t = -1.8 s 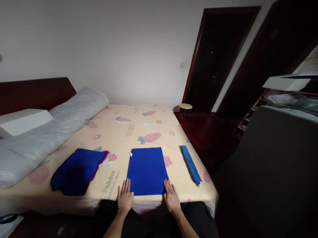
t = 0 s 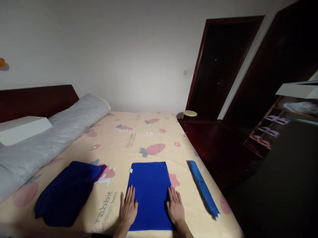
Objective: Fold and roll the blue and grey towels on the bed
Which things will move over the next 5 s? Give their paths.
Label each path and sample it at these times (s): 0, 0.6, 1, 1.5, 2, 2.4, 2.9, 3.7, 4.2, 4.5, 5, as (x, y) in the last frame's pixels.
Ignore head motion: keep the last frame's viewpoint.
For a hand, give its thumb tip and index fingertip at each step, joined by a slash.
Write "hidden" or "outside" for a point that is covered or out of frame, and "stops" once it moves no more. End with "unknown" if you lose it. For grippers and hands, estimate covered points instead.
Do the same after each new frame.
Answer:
left hand: (133, 200)/(135, 186) (134, 193)/(137, 181) (143, 192)/(150, 178) (134, 186)/(137, 174) (142, 177)/(144, 169) (138, 174)/(136, 166) (143, 173)/(143, 165) (141, 170)/(142, 162) (139, 170)/(136, 163) stops
right hand: (167, 200)/(167, 188) (164, 192)/(163, 180) (150, 194)/(146, 181) (164, 183)/(164, 173) (152, 178)/(150, 171) (162, 171)/(164, 165) (149, 176)/(148, 168) (155, 170)/(156, 163) (162, 170)/(163, 163) stops

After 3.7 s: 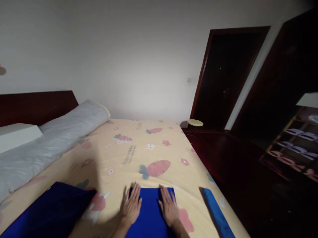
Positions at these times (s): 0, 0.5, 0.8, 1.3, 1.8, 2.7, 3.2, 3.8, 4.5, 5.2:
blue towel with white tag: (150, 216) (150, 216) (150, 216) (150, 216) (150, 216) (150, 216) (150, 216) (150, 216) (150, 216) (151, 229)
left hand: (140, 199)/(142, 187) (137, 198)/(134, 187) (138, 197)/(136, 185) (139, 198)/(136, 186) (148, 215)/(150, 202) unknown
right hand: (159, 201)/(159, 189) (167, 200)/(168, 189) (166, 200)/(167, 188) (167, 199)/(169, 189) (151, 217)/(150, 202) outside/(165, 235) outside outside outside outside

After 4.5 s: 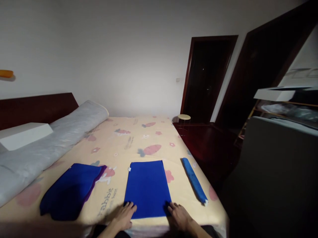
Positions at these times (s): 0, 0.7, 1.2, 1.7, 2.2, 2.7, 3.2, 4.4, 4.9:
left hand: (128, 225)/(137, 207) (124, 217)/(131, 211) (121, 210)/(126, 210) (122, 209)/(128, 203) (132, 207)/(131, 205) (137, 210)/(138, 205) unknown
right hand: (174, 223)/(167, 208) (172, 213)/(169, 210) (176, 208)/(171, 205) (175, 207)/(170, 200) (169, 208)/(168, 205) (169, 208)/(168, 207) (143, 212)/(142, 212) (168, 205)/(167, 205) (154, 214)/(151, 203)

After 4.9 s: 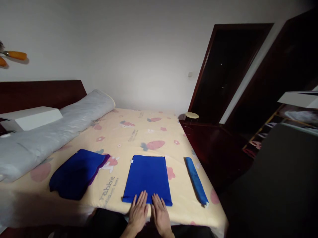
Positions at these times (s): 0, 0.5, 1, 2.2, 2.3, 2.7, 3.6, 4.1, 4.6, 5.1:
left hand: (145, 206)/(148, 194) (132, 199)/(138, 187) (145, 204)/(149, 192) (124, 195)/(124, 195) (125, 195)/(124, 196) (119, 204)/(124, 199) (123, 194)/(123, 193) (124, 195)/(128, 192) (131, 194)/(134, 189) (141, 194)/(145, 192)
right hand: (152, 207)/(150, 196) (158, 205)/(159, 194) (148, 203)/(145, 192) (172, 202)/(168, 201) (171, 202)/(168, 202) (174, 208)/(169, 202) (171, 198)/(170, 192) (164, 199)/(164, 198) (162, 198)/(157, 193) (153, 197)/(149, 194)

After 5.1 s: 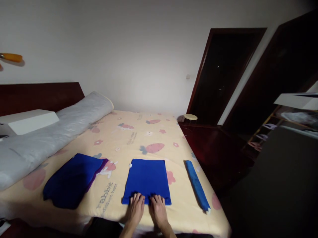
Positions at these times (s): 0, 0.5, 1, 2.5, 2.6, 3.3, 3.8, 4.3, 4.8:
left hand: (141, 200)/(145, 198) (139, 199)/(144, 195) (132, 196)/(136, 189) (137, 193)/(142, 183) (142, 194)/(147, 185) (142, 189)/(147, 181) (134, 185)/(135, 179) (129, 206)/(136, 198) (123, 204)/(130, 195)
right hand: (153, 203)/(149, 200) (153, 204)/(148, 196) (153, 203)/(150, 191) (155, 193)/(156, 184) (149, 196)/(147, 186) (148, 189)/(146, 182) (159, 185)/(161, 179) (164, 210)/(159, 201) (169, 203)/(163, 199)

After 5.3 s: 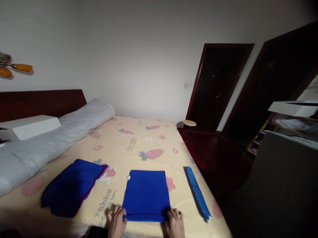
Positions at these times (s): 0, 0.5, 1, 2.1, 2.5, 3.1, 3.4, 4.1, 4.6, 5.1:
left hand: (120, 220)/(126, 217) (121, 217)/(126, 212) (127, 217)/(131, 207) (124, 214)/(129, 206) (131, 211)/(133, 206) (132, 210)/(133, 202) (139, 211)/(144, 201) (138, 203)/(141, 193) (127, 200)/(131, 193) (131, 221)/(139, 206)
right hand: (169, 222)/(166, 218) (168, 218)/(166, 211) (167, 216)/(161, 208) (153, 218)/(148, 211) (162, 215)/(158, 207) (159, 210)/(159, 201) (148, 212)/(145, 202) (151, 203)/(150, 195) (161, 201)/(162, 194) (161, 220)/(155, 208)

